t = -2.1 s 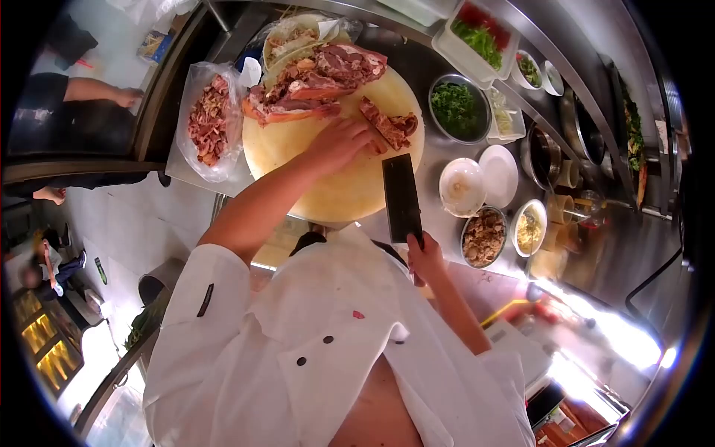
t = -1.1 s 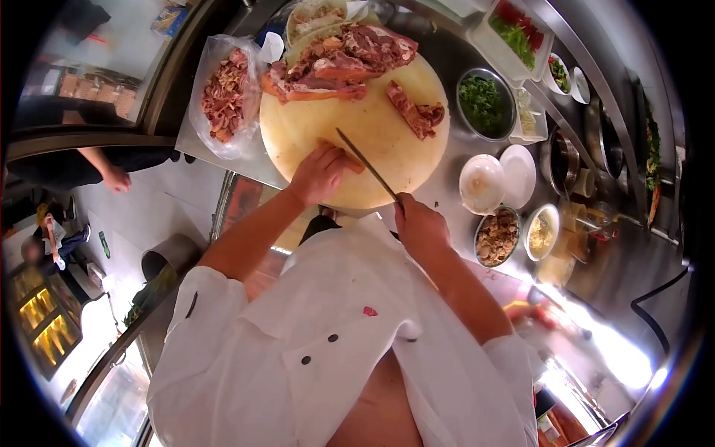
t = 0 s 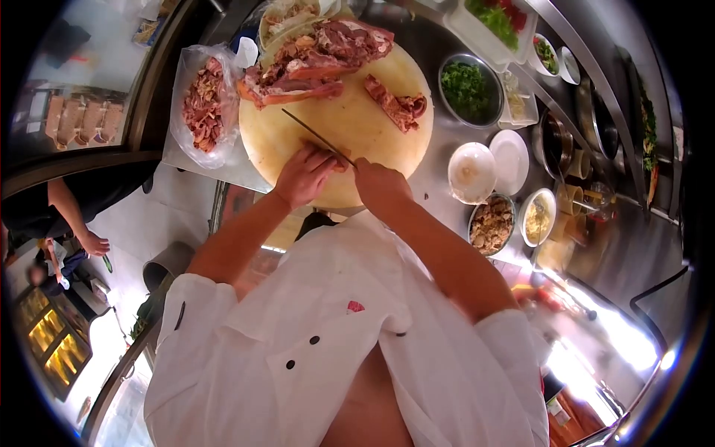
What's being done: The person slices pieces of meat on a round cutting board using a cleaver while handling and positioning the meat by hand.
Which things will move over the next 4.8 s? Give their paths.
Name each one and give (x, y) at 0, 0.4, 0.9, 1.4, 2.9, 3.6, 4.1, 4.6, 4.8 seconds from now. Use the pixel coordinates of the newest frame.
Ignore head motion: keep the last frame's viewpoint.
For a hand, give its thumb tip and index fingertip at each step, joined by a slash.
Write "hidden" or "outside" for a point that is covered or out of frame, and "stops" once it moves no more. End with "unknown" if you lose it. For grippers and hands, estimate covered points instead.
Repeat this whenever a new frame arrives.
cleaver: (320, 137) (341, 162) (321, 139) (331, 152) (341, 169) (326, 148) (332, 159) (319, 137) (334, 166)
right hand: (366, 181)/(366, 172) (383, 213)/(384, 204) (359, 178)/(367, 176) (372, 199)/(372, 192) (378, 214)/(383, 213) (367, 199)/(369, 190) (371, 211)/(371, 202) (359, 182)/(362, 177) (374, 209)/(377, 209)

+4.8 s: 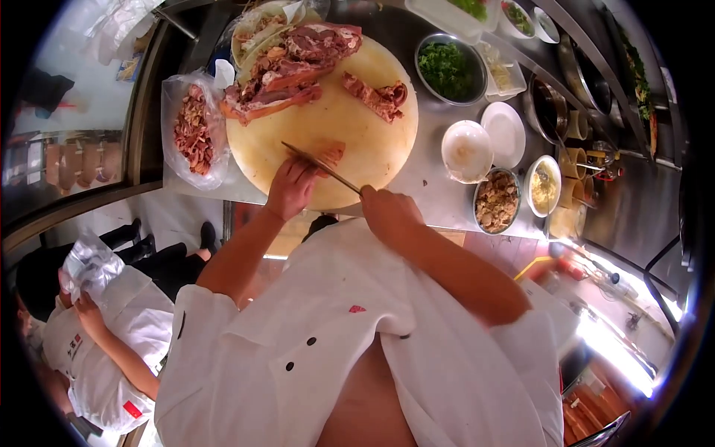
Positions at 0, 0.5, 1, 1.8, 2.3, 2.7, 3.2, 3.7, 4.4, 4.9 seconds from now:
cleaver: (323, 168) (318, 162) (301, 144) (299, 150) (308, 156) (317, 166) (296, 147) (335, 153) (318, 166) (292, 142)
small piece of meat: (318, 171) (317, 168) (321, 170) (314, 166) (318, 170) (311, 166) (312, 166) (317, 170) (306, 163) (309, 164)
right hand: (368, 204)/(373, 203) (365, 203)/(364, 196) (349, 182)/(350, 177) (347, 191)/(346, 182) (351, 189)/(359, 189) (363, 207)/(364, 201) (338, 182)/(342, 179) (366, 183)/(375, 187) (360, 208)/(364, 202) (336, 182)/(337, 176)

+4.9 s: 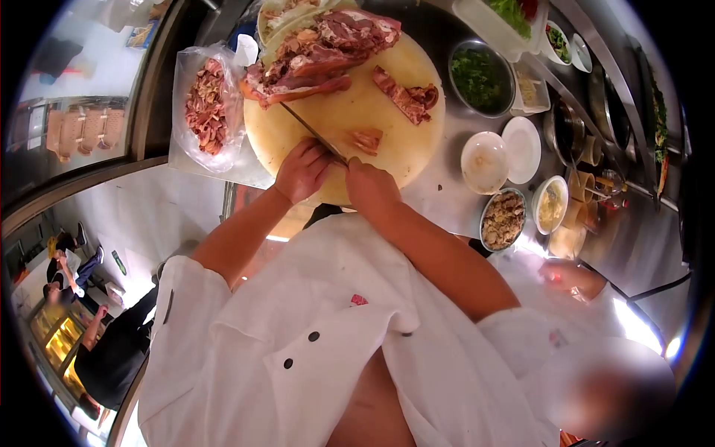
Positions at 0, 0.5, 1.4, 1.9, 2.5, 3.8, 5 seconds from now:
cleaver: (315, 133) (336, 159) (326, 150) (327, 148) (321, 135) (313, 136) (350, 150)
left hand: (327, 166)/(334, 158) (325, 164)/(331, 158) (324, 166)/(329, 160) (325, 163)/(330, 154) (323, 165)/(329, 157) (320, 164)/(324, 154) (316, 175)/(317, 164)
right hand: (357, 179)/(358, 174) (376, 211)/(379, 203) (367, 198)/(370, 192) (366, 196)/(368, 192) (349, 170)/(359, 173) (341, 174)/(351, 175) (374, 189)/(384, 194)

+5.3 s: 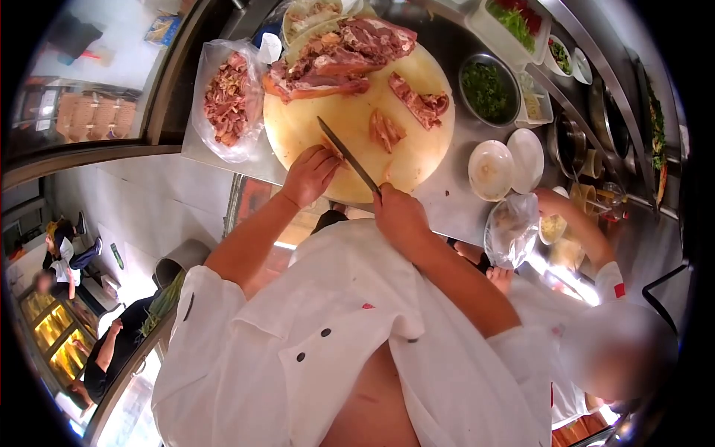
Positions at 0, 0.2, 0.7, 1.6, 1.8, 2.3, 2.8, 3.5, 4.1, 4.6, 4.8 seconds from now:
cleaver: (350, 158) (347, 163) (332, 144) (336, 154) (324, 137) (325, 137) (329, 148) (321, 129) (333, 155) (325, 145) (324, 143)
right hand: (376, 196)/(385, 202) (375, 207)/(384, 210) (364, 196)/(365, 192) (368, 205)/(370, 201) (351, 183)/(358, 184) (352, 178)/(359, 179) (364, 198)/(366, 195) (348, 167)/(358, 168) (370, 207)/(372, 201) (362, 196)/(364, 191) (358, 193)/(360, 188)

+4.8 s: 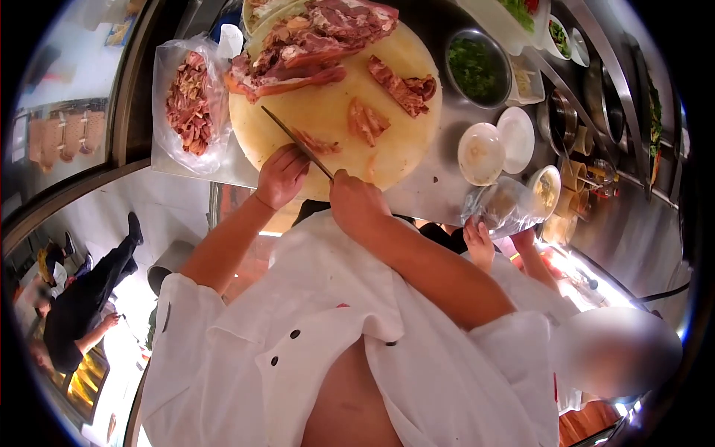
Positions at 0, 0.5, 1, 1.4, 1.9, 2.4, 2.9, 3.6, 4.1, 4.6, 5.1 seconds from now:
cleaver: (299, 144) (292, 136) (323, 168) (394, 176) (425, 197) (408, 176) (333, 157) (292, 126) (414, 176) (419, 173) (416, 166)
pile of thin meat slices: (366, 121) (366, 121) (366, 121) (366, 121) (366, 126) (363, 143) (315, 145) (190, 126) stops
long strip of meat: (395, 86) (395, 86) (395, 86) (395, 86) (395, 86) (395, 86) (395, 86) (395, 86) (399, 90) (349, 112) (317, 134)
left hand: (303, 163)/(308, 156) (304, 166)/(307, 159) (284, 166)/(284, 159) (332, 143)/(310, 113) (373, 187)/(393, 144) (363, 179)/(374, 141) (335, 144)/(324, 123) (152, 121)/(164, 111) (369, 114)/(378, 91) (332, 131)/(336, 118) (308, 164)/(304, 148)
right hand: (342, 196)/(344, 191) (336, 186)/(339, 179) (356, 216)/(366, 211) (405, 215)/(404, 230) (421, 228)/(418, 242) (404, 208)/(402, 220) (330, 200)/(337, 211) (318, 178)/(328, 179) (413, 221)/(417, 228) (424, 212)/(425, 214) (418, 207)/(422, 207)

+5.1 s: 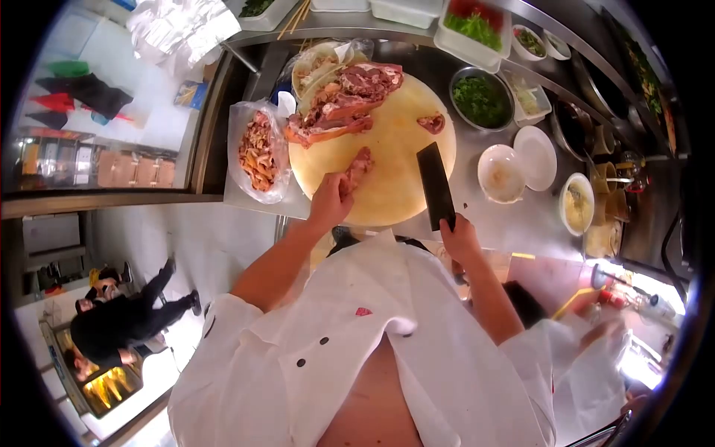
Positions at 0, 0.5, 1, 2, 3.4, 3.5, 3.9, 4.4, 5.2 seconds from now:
cleaver: (437, 187) (431, 199) (438, 196) (439, 190) (428, 188) (426, 190) (426, 188) (393, 190) (370, 169)
long strip of meat: (356, 171) (359, 164) (359, 157) (345, 169) (369, 189) (370, 189) (369, 187) stops
left hand: (350, 193)/(345, 179) (353, 170)/(354, 154) (359, 152)/(356, 156) (318, 144)/(312, 144) (367, 199)/(368, 187) (370, 201)/(370, 189) (377, 196)/(379, 187) (382, 194)/(384, 187) (382, 193)/(385, 188)
right hand: (443, 220)/(448, 223) (427, 233)/(432, 239) (444, 230)/(446, 235) (448, 222)/(451, 227) (448, 222)/(451, 220) (446, 223)/(448, 219) (447, 221)/(449, 217) (435, 224)/(434, 218) (413, 206)/(411, 200)

